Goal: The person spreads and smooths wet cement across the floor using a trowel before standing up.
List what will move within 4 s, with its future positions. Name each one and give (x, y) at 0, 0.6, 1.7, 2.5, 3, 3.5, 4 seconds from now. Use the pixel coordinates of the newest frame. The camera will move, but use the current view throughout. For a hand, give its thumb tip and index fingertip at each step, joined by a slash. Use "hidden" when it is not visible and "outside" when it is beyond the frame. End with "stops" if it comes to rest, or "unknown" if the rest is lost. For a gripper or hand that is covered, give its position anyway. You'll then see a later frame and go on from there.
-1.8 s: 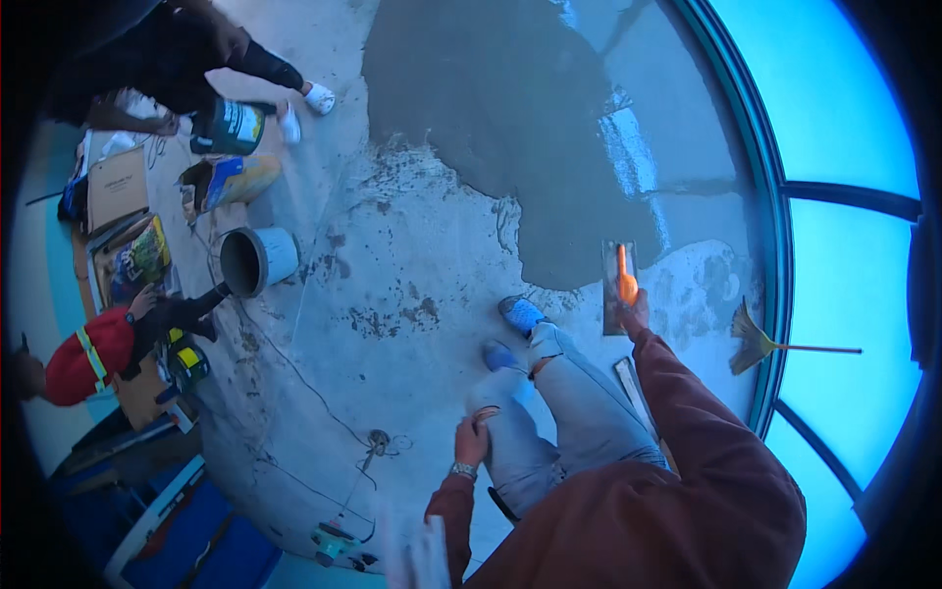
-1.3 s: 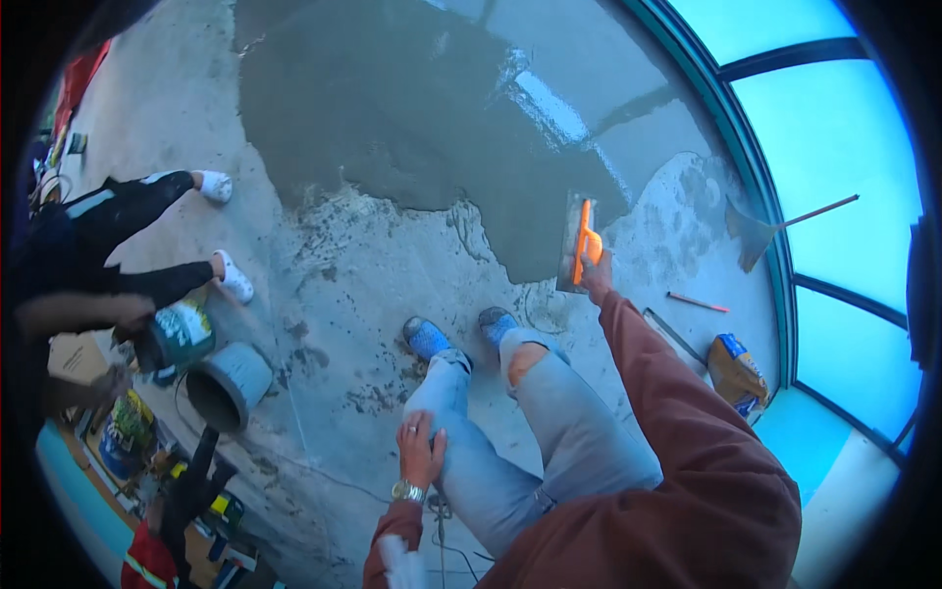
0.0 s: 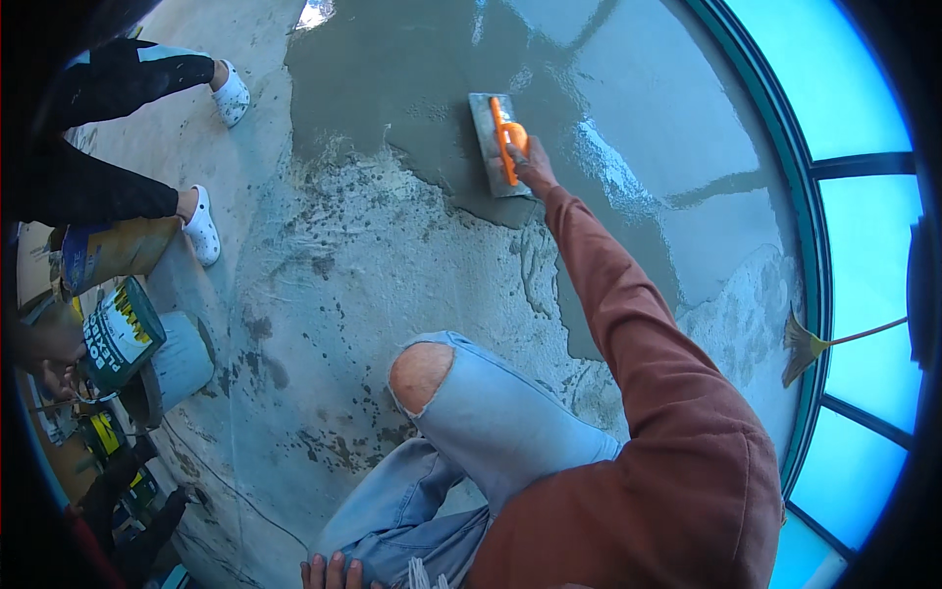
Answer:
steel trowel with orange handle: (500, 144) (508, 219) (548, 128) (356, 156) (516, 165) (382, 130) (434, 70)
left hand: (367, 577)/(347, 557) (361, 552)/(328, 526) (278, 498)/(248, 468) (270, 496)/(241, 465) (273, 500)/(247, 472) (272, 503)/(245, 471) (263, 498)/(244, 473)
right hand: (506, 139)/(517, 139) (518, 238)/(526, 230) (556, 115)/(560, 118) (372, 150)/(385, 144) (521, 167)/(532, 171) (398, 129)/(410, 120) (430, 60)/(446, 64)

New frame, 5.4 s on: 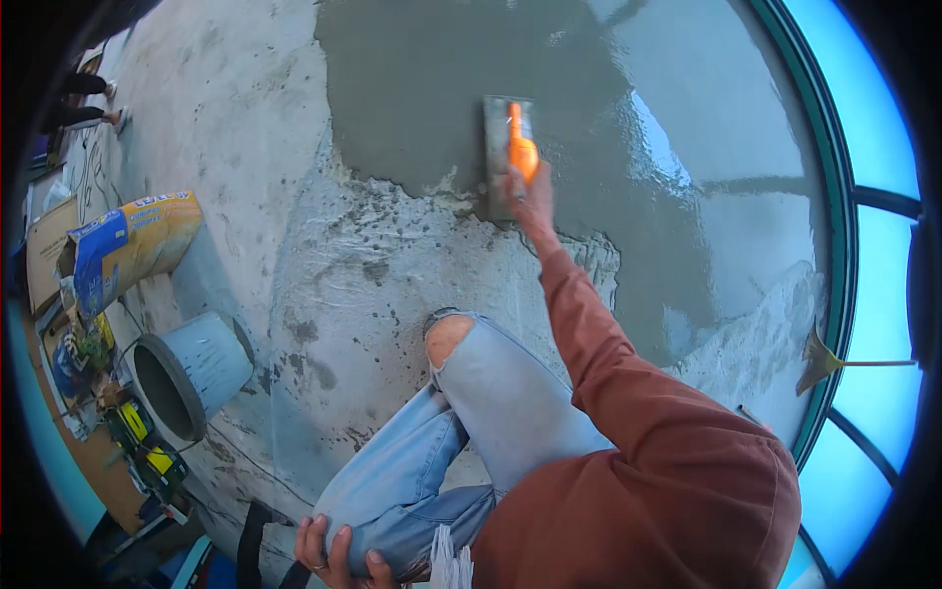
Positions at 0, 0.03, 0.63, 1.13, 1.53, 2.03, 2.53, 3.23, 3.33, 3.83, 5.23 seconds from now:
steel trowel with orange handle: (512, 156) (494, 154) (376, 150) (584, 137) (708, 276) (710, 277) (620, 94) (382, 64) (412, 51) (723, 101) (602, 56)
left hand: (371, 551)/(344, 532) (371, 551)/(345, 532) (361, 551)/(355, 537) (362, 542)/(354, 524) (408, 565)/(389, 548) (382, 544)/(365, 528) (353, 534)/(334, 512) (325, 514)/(303, 478) (326, 509)/(303, 474) (326, 495)/(304, 460) (327, 508)/(304, 473)
right hand: (514, 166)/(531, 165) (494, 163)/(512, 161) (366, 172)/(382, 152) (581, 137)/(606, 137) (714, 273)/(723, 280) (722, 278)/(720, 281) (633, 85)/(635, 88) (387, 70)/(392, 53) (412, 55)/(421, 39) (679, 90)/(681, 95) (607, 50)/(609, 50)

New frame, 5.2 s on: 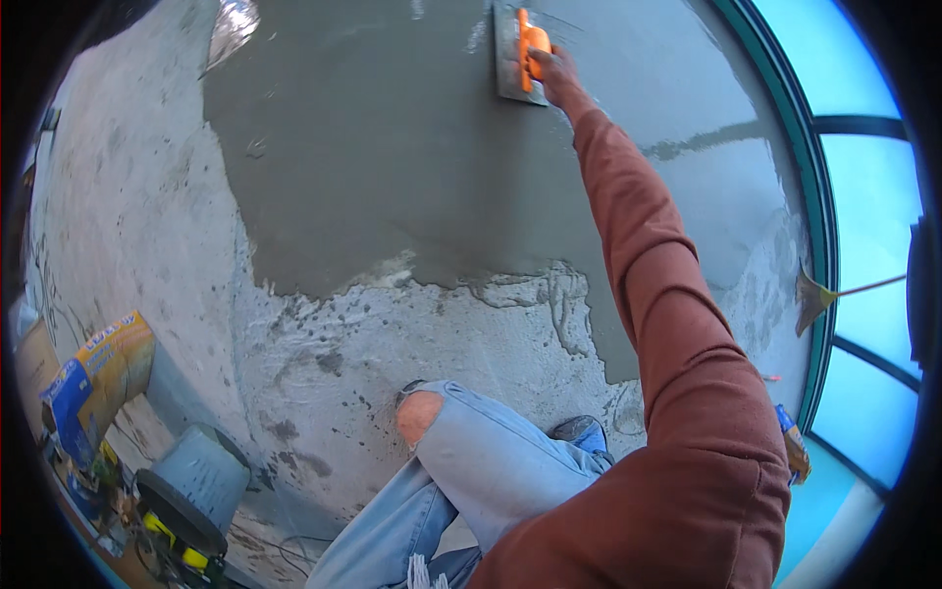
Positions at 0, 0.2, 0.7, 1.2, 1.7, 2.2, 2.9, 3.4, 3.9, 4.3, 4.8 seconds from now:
steel trowel with orange handle: (523, 53) (415, 44) (269, 199) (279, 295) (276, 118) (557, 71) (713, 303) (648, 174) (406, 146) (361, 316) (473, 222)
right hand: (527, 45)/(530, 44) (410, 44)/(415, 38) (270, 197)/(273, 177) (292, 312)/(281, 284) (272, 128)/(278, 85) (544, 54)/(563, 51) (716, 299)/(719, 298) (662, 183)/(659, 172) (426, 147)/(420, 131) (374, 321)/(357, 295) (455, 255)/(484, 215)

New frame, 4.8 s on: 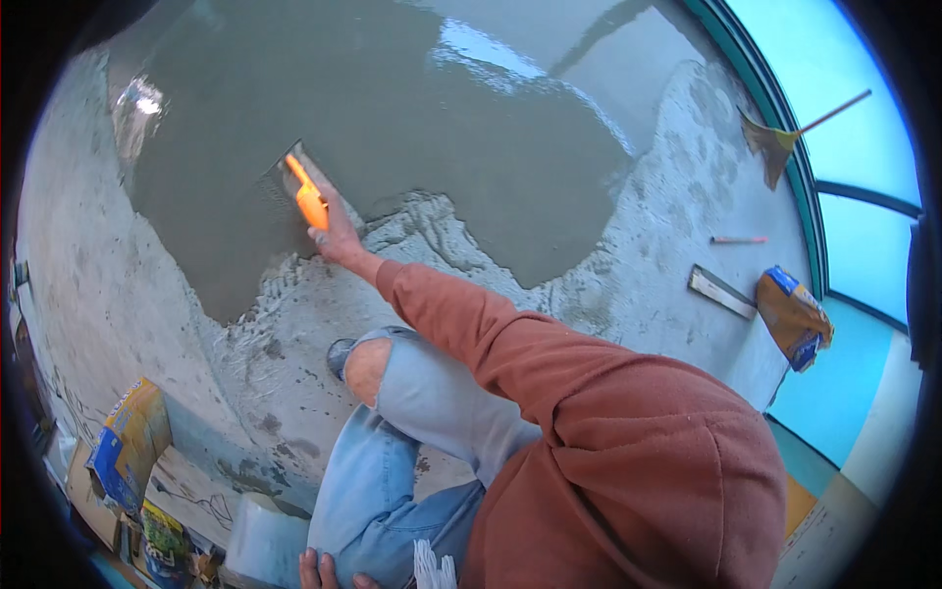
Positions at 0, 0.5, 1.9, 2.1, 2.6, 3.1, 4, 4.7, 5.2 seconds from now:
steel trowel with orange handle: (315, 197) (536, 180) (636, 172) (648, 192) (647, 178) (538, 101) (474, 75) (338, 253) (312, 252)
left hand: (356, 575)/(321, 556) (371, 567)/(328, 556) (331, 523)/(310, 491) (311, 506)/(299, 478) (308, 525)/(296, 496) (333, 551)/(318, 528) (353, 562)/(333, 555) (369, 529)/(356, 500) (351, 511)/(356, 495)
right hand: (313, 228)/(321, 187) (527, 195)/(544, 179) (629, 171)/(643, 171) (643, 184)/(656, 191) (652, 179)/(657, 183) (549, 107)/(551, 97) (485, 78)/(484, 68) (365, 261)/(347, 238) (338, 292)/(311, 279)

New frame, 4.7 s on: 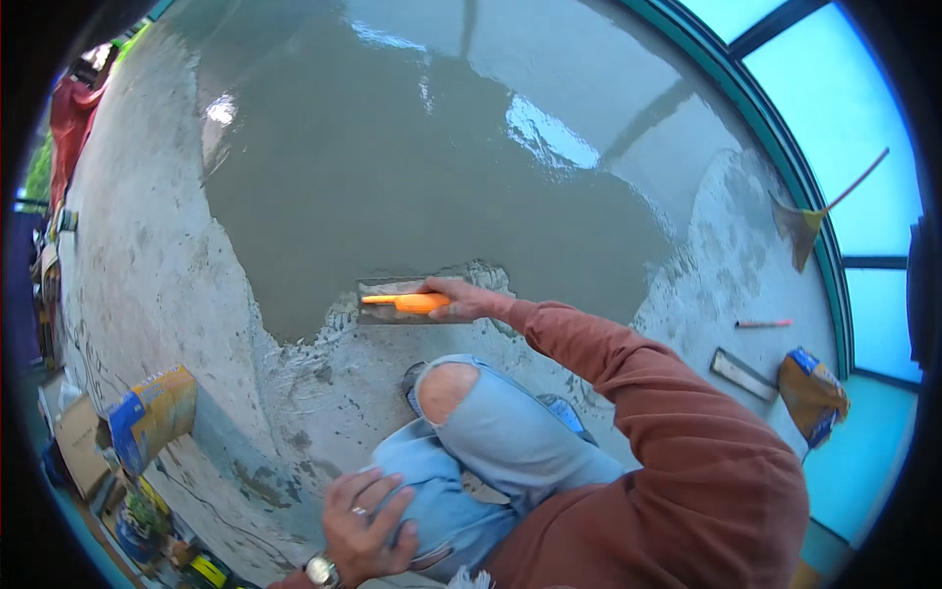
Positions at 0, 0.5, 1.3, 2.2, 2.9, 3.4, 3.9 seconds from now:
steel trowel with orange handle: (411, 302) (395, 296) (752, 395) (812, 461) (844, 393) (841, 394) (842, 430)
left hand: (406, 520)/(403, 492) (396, 501)/(404, 489) outside outside outside outside outside
right hand: (433, 313)/(420, 291) (412, 332)/(390, 317) (767, 406)/(753, 379) (815, 467)/(813, 453) (839, 413)/(844, 386) (834, 418)/(837, 389) (837, 434)/(838, 416)

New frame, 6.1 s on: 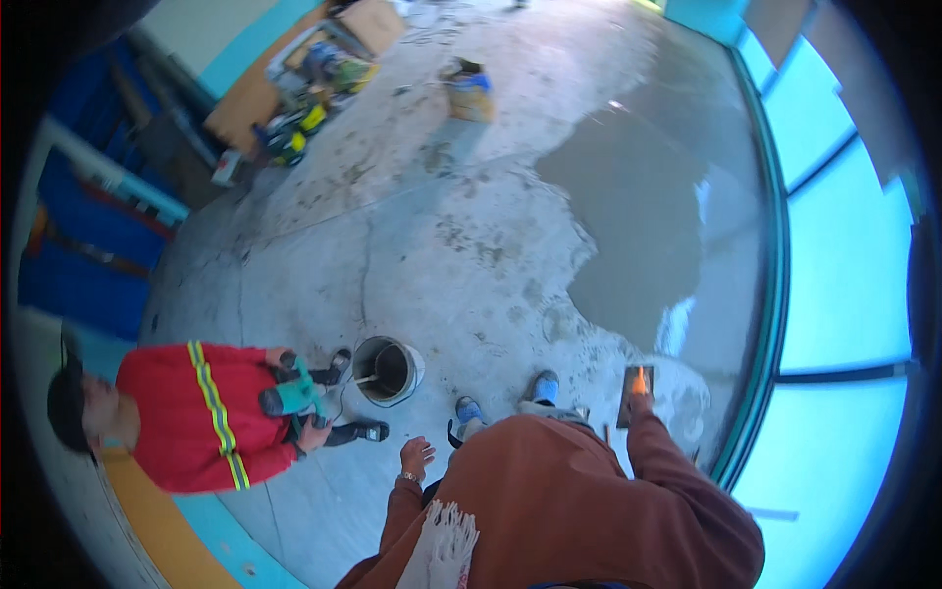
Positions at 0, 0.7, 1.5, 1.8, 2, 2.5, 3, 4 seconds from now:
left hand: (439, 431)/(440, 428) (323, 397)/(349, 405) (323, 396)/(349, 406) (322, 396)/(348, 404) (323, 405)/(346, 410) (445, 448)/(444, 443) (422, 426)/(422, 422) (314, 573)/outside
right hand: (654, 379)/(658, 376) (638, 400)/(643, 398) (632, 401)/(638, 399) (631, 397)/(636, 395) (623, 391)/(630, 389) (626, 396)/(632, 395) (626, 392)/(631, 389) (636, 400)/(638, 400)

